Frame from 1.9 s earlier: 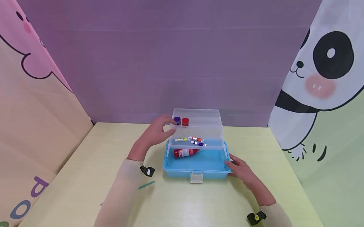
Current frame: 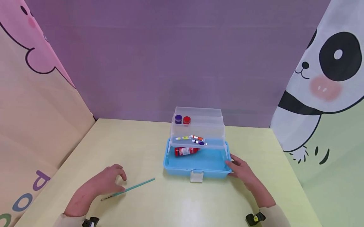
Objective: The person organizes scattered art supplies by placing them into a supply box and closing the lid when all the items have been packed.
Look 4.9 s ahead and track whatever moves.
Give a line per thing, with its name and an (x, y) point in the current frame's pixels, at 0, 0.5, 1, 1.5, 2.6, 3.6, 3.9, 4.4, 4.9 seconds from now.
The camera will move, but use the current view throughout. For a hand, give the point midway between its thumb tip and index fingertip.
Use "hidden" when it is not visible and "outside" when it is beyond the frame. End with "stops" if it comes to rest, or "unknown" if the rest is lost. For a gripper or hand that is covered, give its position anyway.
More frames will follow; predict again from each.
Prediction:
teal paintbrush: (129, 189) (129, 189) (135, 185) (140, 179) (134, 177) (138, 149) (144, 142) (152, 128) (158, 117)
left hand: (122, 185) (108, 196) (113, 190) (118, 183) (111, 183) (114, 159) (120, 150) (129, 135) (137, 124)

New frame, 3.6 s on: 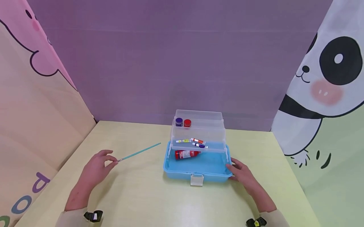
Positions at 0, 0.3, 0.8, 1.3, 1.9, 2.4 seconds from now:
teal paintbrush: (138, 153) (144, 145) (154, 131) (161, 120) (174, 111) (182, 106)
left hand: (115, 161) (120, 152) (129, 138) (138, 126) (148, 116) (158, 110)

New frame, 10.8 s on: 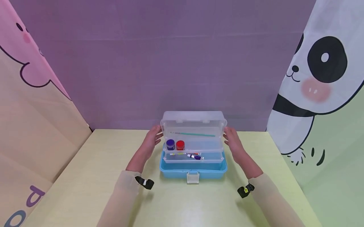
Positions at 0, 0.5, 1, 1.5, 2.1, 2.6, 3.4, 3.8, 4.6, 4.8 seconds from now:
left hand: (157, 125) (160, 131) (163, 132) (163, 134) (164, 138) (163, 142) (162, 152) (163, 155) stops
right hand: (219, 128) (217, 131) (216, 136) (214, 136) (215, 138) (215, 143) (214, 154) (214, 156) stops

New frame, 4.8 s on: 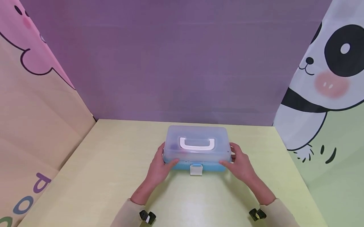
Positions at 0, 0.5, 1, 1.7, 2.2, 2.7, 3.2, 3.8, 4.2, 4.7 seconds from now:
left hand: (167, 149) (165, 144) stops
right hand: (218, 151) (217, 150) (212, 155) (196, 159) (195, 161) (194, 162) (193, 159) (193, 158) (193, 160) (193, 161)

